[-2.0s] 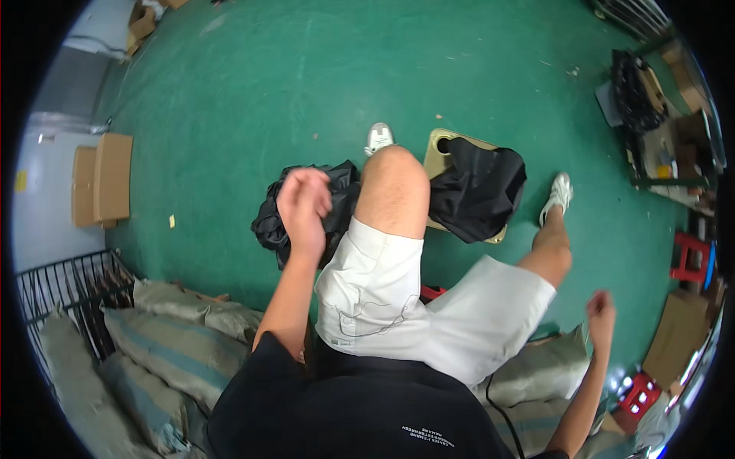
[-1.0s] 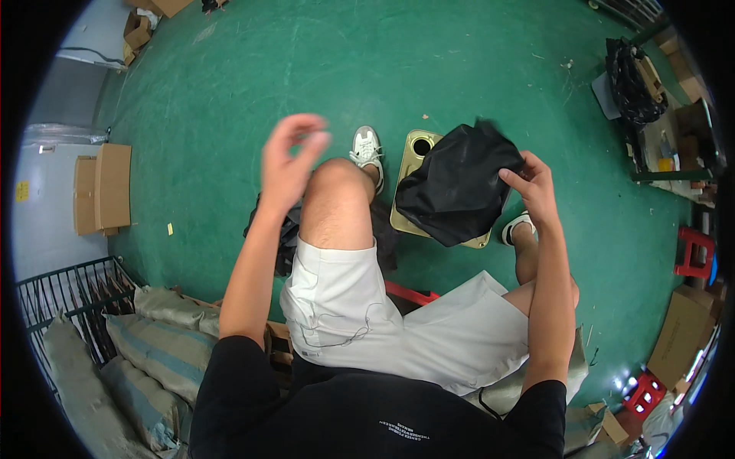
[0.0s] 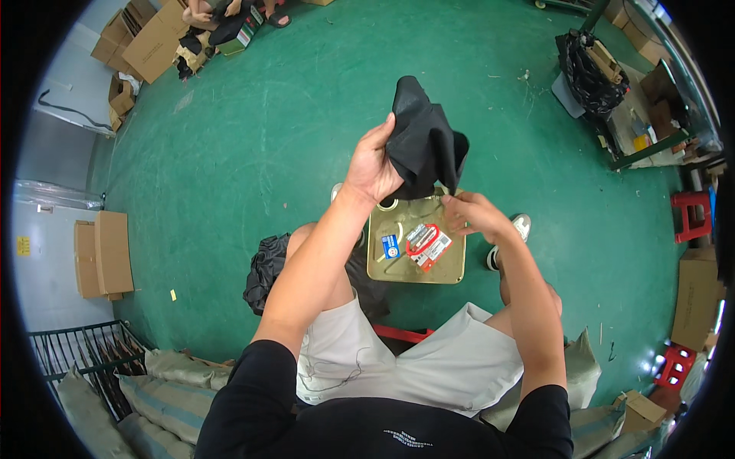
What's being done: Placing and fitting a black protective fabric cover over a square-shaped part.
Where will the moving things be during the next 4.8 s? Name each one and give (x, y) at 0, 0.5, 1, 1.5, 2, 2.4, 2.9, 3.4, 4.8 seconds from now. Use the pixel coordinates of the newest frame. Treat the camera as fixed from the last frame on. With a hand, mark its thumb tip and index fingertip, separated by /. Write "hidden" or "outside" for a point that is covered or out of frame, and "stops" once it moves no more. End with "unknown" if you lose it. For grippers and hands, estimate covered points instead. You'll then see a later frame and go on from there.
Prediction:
black fabric cover: (425, 140) (425, 150) (476, 179) (435, 156) (429, 191) (428, 205) (426, 215) (424, 214) (417, 222)
left hand: (388, 114)/(420, 113) (383, 117)/(407, 110) (448, 166)/(459, 197) (425, 173)/(417, 151) (422, 173)/(419, 173) (418, 212)/(414, 209) (409, 232)/(415, 218) (371, 218)/(388, 202) (392, 158)/(383, 132)
right hand: (443, 209)/(450, 203) (462, 168)/(446, 164) (498, 157)/(490, 153) (475, 165)/(475, 154) (461, 190)/(458, 193) (466, 191)/(454, 193) (455, 226)/(453, 219) (467, 230)/(459, 226) (468, 200)/(475, 173)

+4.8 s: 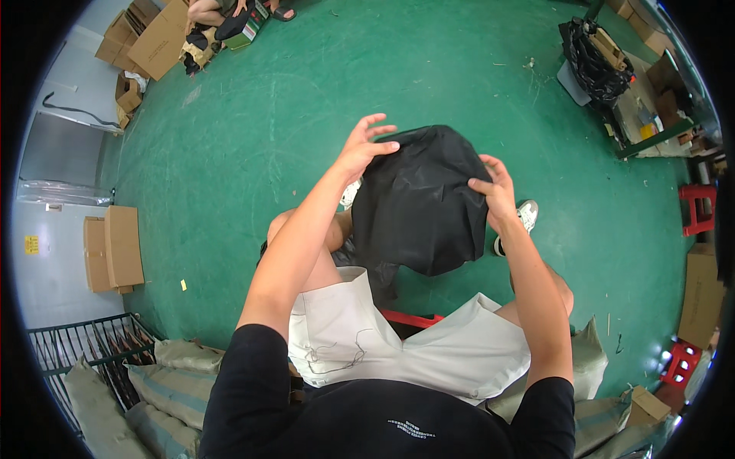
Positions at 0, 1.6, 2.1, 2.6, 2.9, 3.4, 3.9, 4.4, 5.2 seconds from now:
black fabric cover: (421, 201) (422, 214) (423, 210) (416, 209) (426, 215) stops
left hand: (397, 141)/(388, 117) (380, 237)/(370, 240) (377, 163)/(380, 167) (373, 170)/(375, 173) (386, 171)/(386, 179) (380, 185)/(387, 187) (378, 176)/(369, 178) (401, 192)/(387, 164) (436, 167)/(435, 167)
right hand: (472, 182)/(478, 156) (473, 258)/(487, 240) (484, 176)/(480, 183) (465, 179)/(463, 180) (476, 189)/(474, 188) (477, 181)/(474, 179) (462, 179)/(479, 168) (432, 206)/(458, 182) (426, 223)/(448, 194)

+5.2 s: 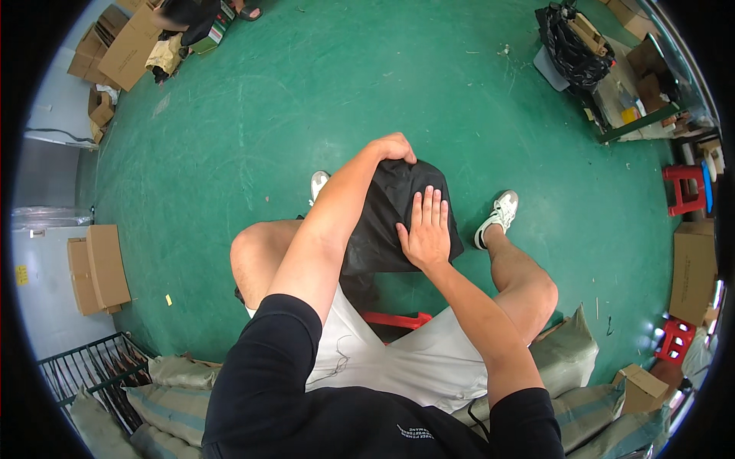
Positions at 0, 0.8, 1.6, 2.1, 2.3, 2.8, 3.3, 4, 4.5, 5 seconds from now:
black fabric cover: (399, 216) (400, 217) (393, 214) (400, 199) (401, 205) (406, 214) (410, 204) (387, 272) stops
black fabric cover: hidden hidden hidden hidden hidden hidden hidden (295, 269) (284, 261) (185, 250)
left hand: (410, 164)/(409, 163) (404, 167)/(406, 169) (374, 239)/(367, 232) (364, 227)/(361, 231) (349, 227)/(350, 234) (356, 239)/(363, 238) (360, 243)/(360, 239) (298, 292)/(282, 289) (270, 258)/(272, 261) (138, 233)/(143, 223)
right hand: (401, 224)/(422, 193) (397, 223)/(417, 192) (432, 230)/(437, 229) (457, 218)/(463, 224) (459, 231)/(458, 237) (457, 232)/(447, 235) (467, 224)/(470, 226) (416, 237)/(416, 222) (414, 233)/(414, 217) (412, 231)/(413, 212)

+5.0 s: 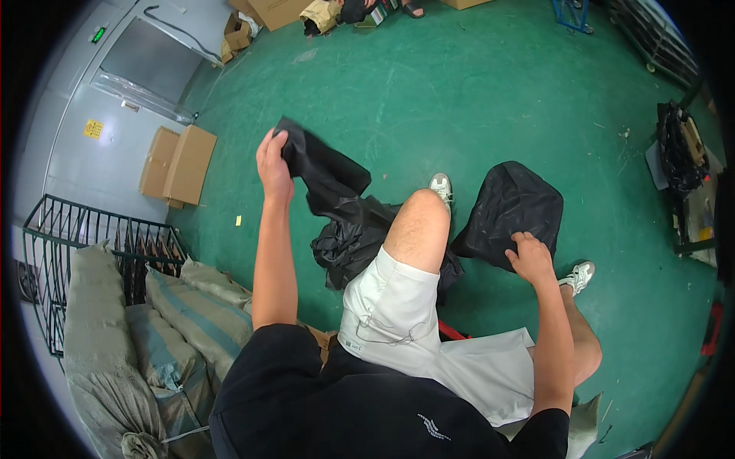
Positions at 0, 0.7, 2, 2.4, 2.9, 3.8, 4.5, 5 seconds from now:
black fabric cover: (324, 170) (554, 225) (532, 201) (546, 190) (516, 198) (528, 208) (509, 238) (509, 219)
left hand: (286, 133)/(294, 129) (529, 236)/(521, 234) (469, 168)/(508, 147) (487, 163)/(500, 153) (485, 179)/(479, 178) (497, 186)/(498, 178) (463, 279)/(460, 276) (469, 184)/(471, 189)
right hand: (510, 253)/(516, 238) (572, 217)/(559, 210) (607, 238)/(597, 208) (611, 222)/(603, 196) (558, 211)/(565, 212) (560, 228)/(557, 221) (514, 290)/(512, 293) (555, 236)/(550, 241)

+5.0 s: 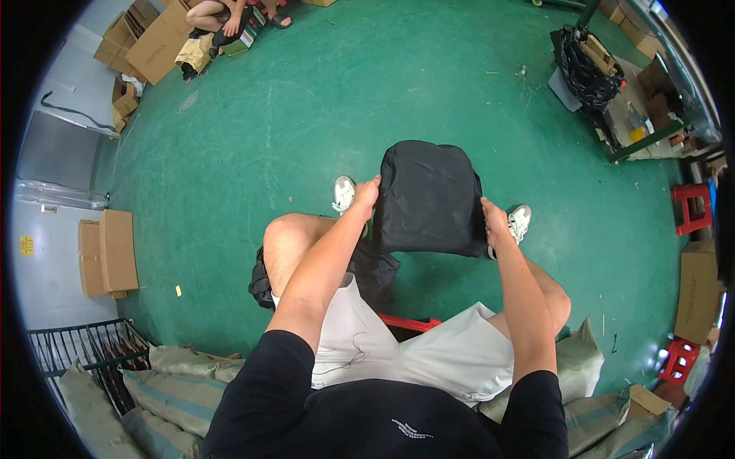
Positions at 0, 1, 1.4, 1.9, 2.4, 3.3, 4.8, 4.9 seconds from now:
black fabric cover: (433, 231) (433, 231) (433, 231) (423, 173) (415, 181) (425, 187) (430, 202) (429, 205)
black fabric cover: (430, 199) (531, 229) (513, 268) (467, 221) (457, 233) (457, 241) (482, 256) (478, 255)
left hand: (379, 178)/(382, 182) (521, 288)/(519, 280) (402, 151)/(387, 150) (386, 169)/(391, 177) (390, 175)/(394, 180) (450, 162)/(444, 143) (442, 241)/(437, 211) (442, 243)/(436, 212)
right hand: (482, 199)/(479, 205) (522, 194)/(516, 182) (521, 204)/(505, 218) (504, 186)/(492, 172) (490, 207)/(482, 189) (495, 238)/(488, 219) (462, 234)/(479, 229) (462, 234)/(477, 227)

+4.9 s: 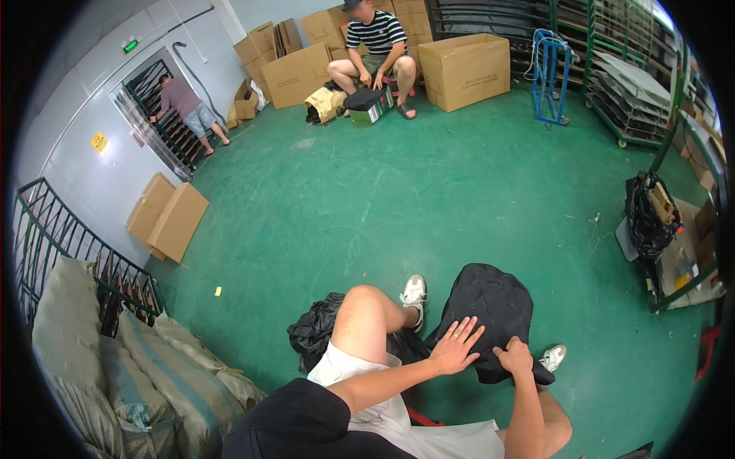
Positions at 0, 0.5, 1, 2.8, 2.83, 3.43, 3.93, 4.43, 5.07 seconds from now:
black fabric cover: (487, 312) (491, 309) (485, 317) (544, 238) (539, 235) (489, 308) (486, 310) (488, 311) (519, 259)
black fabric cover: (503, 372) (499, 372) (495, 372) (564, 315) (560, 313) (504, 384) (507, 375) (514, 370) (495, 312)
left hand: (477, 353)/(482, 325) (464, 328)/(453, 305) (449, 331)/(436, 328) (504, 174)/(511, 175) (500, 173)/(507, 174) (436, 312)/(439, 300) (448, 325)/(449, 321) (451, 321)/(457, 290) (538, 337)/(565, 315)
right hand: (497, 350)/(511, 348) (514, 341)/(522, 345) (515, 341)/(518, 348) (597, 266)/(589, 265) (596, 264)/(586, 262) (525, 342)/(521, 343) (511, 347)/(511, 341) (531, 332)/(527, 321) (547, 313)/(532, 308)

